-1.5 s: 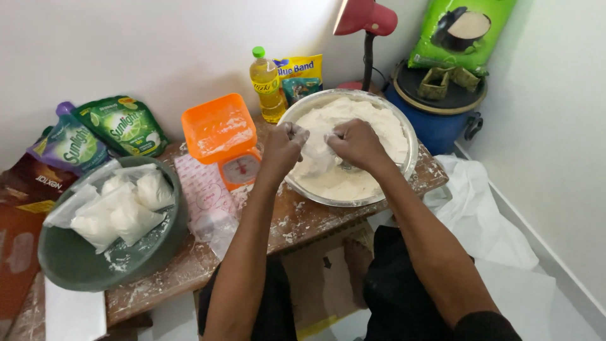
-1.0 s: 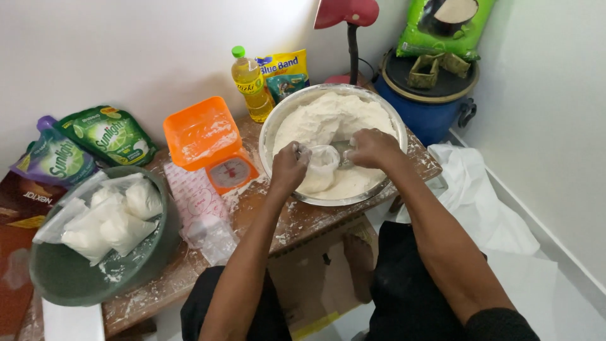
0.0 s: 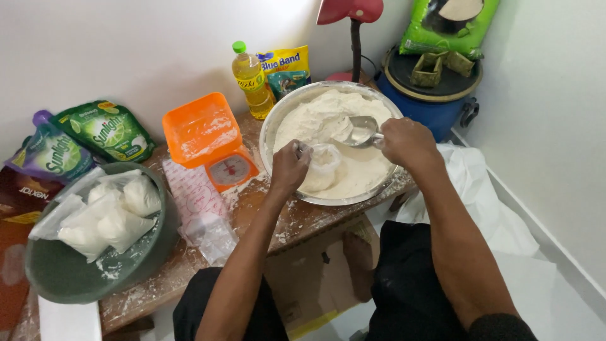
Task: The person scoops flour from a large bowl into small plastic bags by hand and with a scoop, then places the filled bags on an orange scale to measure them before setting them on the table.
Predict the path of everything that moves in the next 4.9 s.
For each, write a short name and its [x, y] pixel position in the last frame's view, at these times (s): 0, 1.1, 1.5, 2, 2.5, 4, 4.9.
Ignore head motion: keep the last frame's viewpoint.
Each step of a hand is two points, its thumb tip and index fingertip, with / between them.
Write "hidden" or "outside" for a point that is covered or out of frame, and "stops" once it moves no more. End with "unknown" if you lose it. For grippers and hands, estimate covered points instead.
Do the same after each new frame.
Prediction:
small clear plastic bag of flour: [322, 167] [317, 172] [318, 172] [318, 172] [319, 166] [320, 163] [309, 140]
metal flour scoop: [365, 134] [349, 154] [333, 139] [331, 134] [378, 128] [384, 141] [384, 141]
left hand: [311, 150]/[307, 153] [310, 151]/[310, 151] [308, 151]/[308, 151] [307, 151]/[307, 151] [307, 151]/[307, 151] [299, 152]/[305, 146] [283, 122]/[284, 116]
right hand: [382, 142]/[388, 142] [367, 155]/[371, 149] [334, 128]/[340, 119] [317, 115]/[332, 103] [388, 108]/[392, 99] [337, 152]/[336, 151] [325, 126]/[329, 124]

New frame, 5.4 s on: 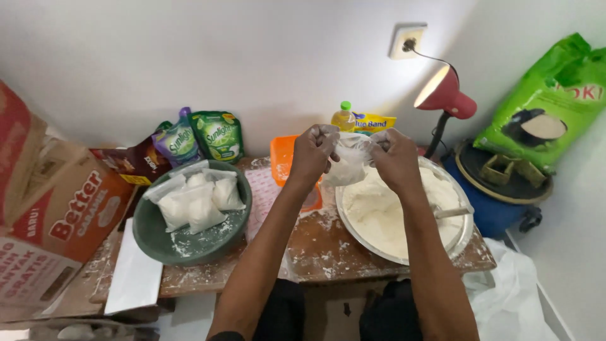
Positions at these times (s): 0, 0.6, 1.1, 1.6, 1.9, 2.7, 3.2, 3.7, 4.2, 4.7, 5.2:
small clear plastic bag of flour: [348, 160] [294, 149] [297, 151] [297, 151] [297, 151] [297, 151] [297, 151] [297, 151] [297, 147] [298, 144] [325, 151]
left hand: [335, 134]/[335, 132] [281, 127]/[280, 127] [255, 137]/[258, 141] [258, 193]/[261, 191] [253, 211]/[255, 208] [256, 226]/[258, 221] [257, 191]/[261, 189] [273, 131]/[264, 129] [284, 130]/[283, 131] [281, 125]/[285, 128] [310, 129]/[312, 132]
right hand: [370, 144]/[373, 143] [309, 132]/[309, 129] [319, 146]/[328, 142] [338, 196]/[336, 188] [348, 208]/[345, 198] [361, 217]/[357, 210] [347, 201]/[346, 195] [318, 141]/[320, 142] [307, 135]/[311, 148] [309, 135]/[309, 147] [344, 140]/[338, 150]

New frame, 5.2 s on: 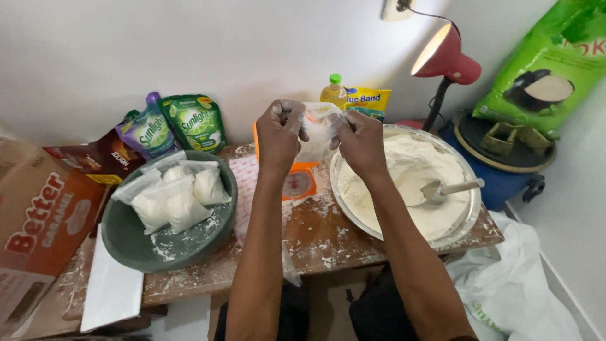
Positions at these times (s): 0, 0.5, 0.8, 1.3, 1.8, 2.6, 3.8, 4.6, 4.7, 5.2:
small clear plastic bag of flour: [317, 133] [360, 165] [377, 180] [388, 201] [385, 203] [386, 204] [387, 202] [385, 209] stops
metal flour scoop: [444, 191] [444, 191] [444, 191] [444, 191] [420, 197] [435, 186] [444, 177] [422, 197] [420, 198] [423, 178]
left hand: [298, 107]/[301, 111] [366, 145]/[353, 140] [390, 151]/[384, 153] [398, 178]/[393, 178] [394, 182]/[389, 182] [389, 182]/[386, 182] [394, 180]/[391, 181] [402, 181]/[399, 182] stops
right hand: [340, 118]/[333, 129] [388, 147]/[381, 159] [408, 159]/[404, 169] [417, 188]/[417, 197] [458, 190]/[455, 196] [476, 193]/[476, 195] [477, 194]/[478, 186] [463, 202]/[460, 201] [460, 201]/[459, 202] [444, 168]/[454, 158]

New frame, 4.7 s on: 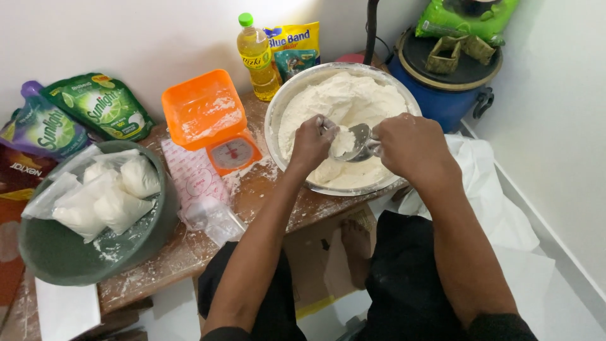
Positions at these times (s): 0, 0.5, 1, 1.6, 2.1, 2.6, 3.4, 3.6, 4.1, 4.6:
small clear plastic bag of flour: [329, 161] [330, 165] [334, 156] [331, 156] [331, 153] [330, 121] [288, 118] [251, 105] [176, 103] [192, 115]
metal flour scoop: [361, 143] [356, 122] [391, 126] [392, 149] [402, 147] stops
left hand: [334, 130]/[332, 131] [332, 130]/[330, 131] [334, 129]/[330, 133] [333, 136]/[324, 132] [326, 155]/[317, 142] [304, 108]/[309, 107] [259, 96]/[260, 95] [204, 84]/[207, 84] [125, 80]/[129, 84] [93, 112]/[107, 122]
right hand: [388, 142]/[390, 143] [361, 108]/[371, 94] [390, 100]/[406, 86] [404, 131]/[411, 126] [345, 136]/[348, 140] [345, 106]/[340, 110] [301, 98]/[311, 118] [261, 79]/[270, 98] [180, 74]/[192, 90] [187, 89]/[207, 80]

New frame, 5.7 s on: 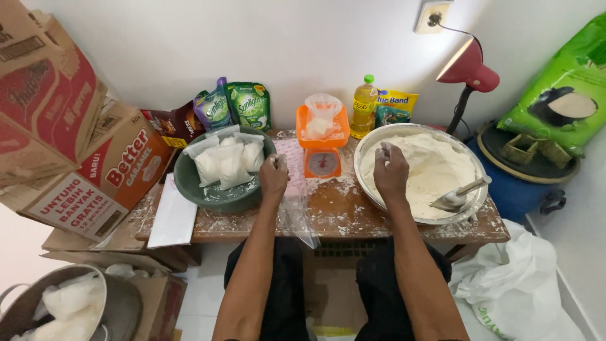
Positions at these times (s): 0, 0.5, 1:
left hand: [283, 158]/[285, 160] [288, 157]/[290, 158] [295, 145]/[298, 144]

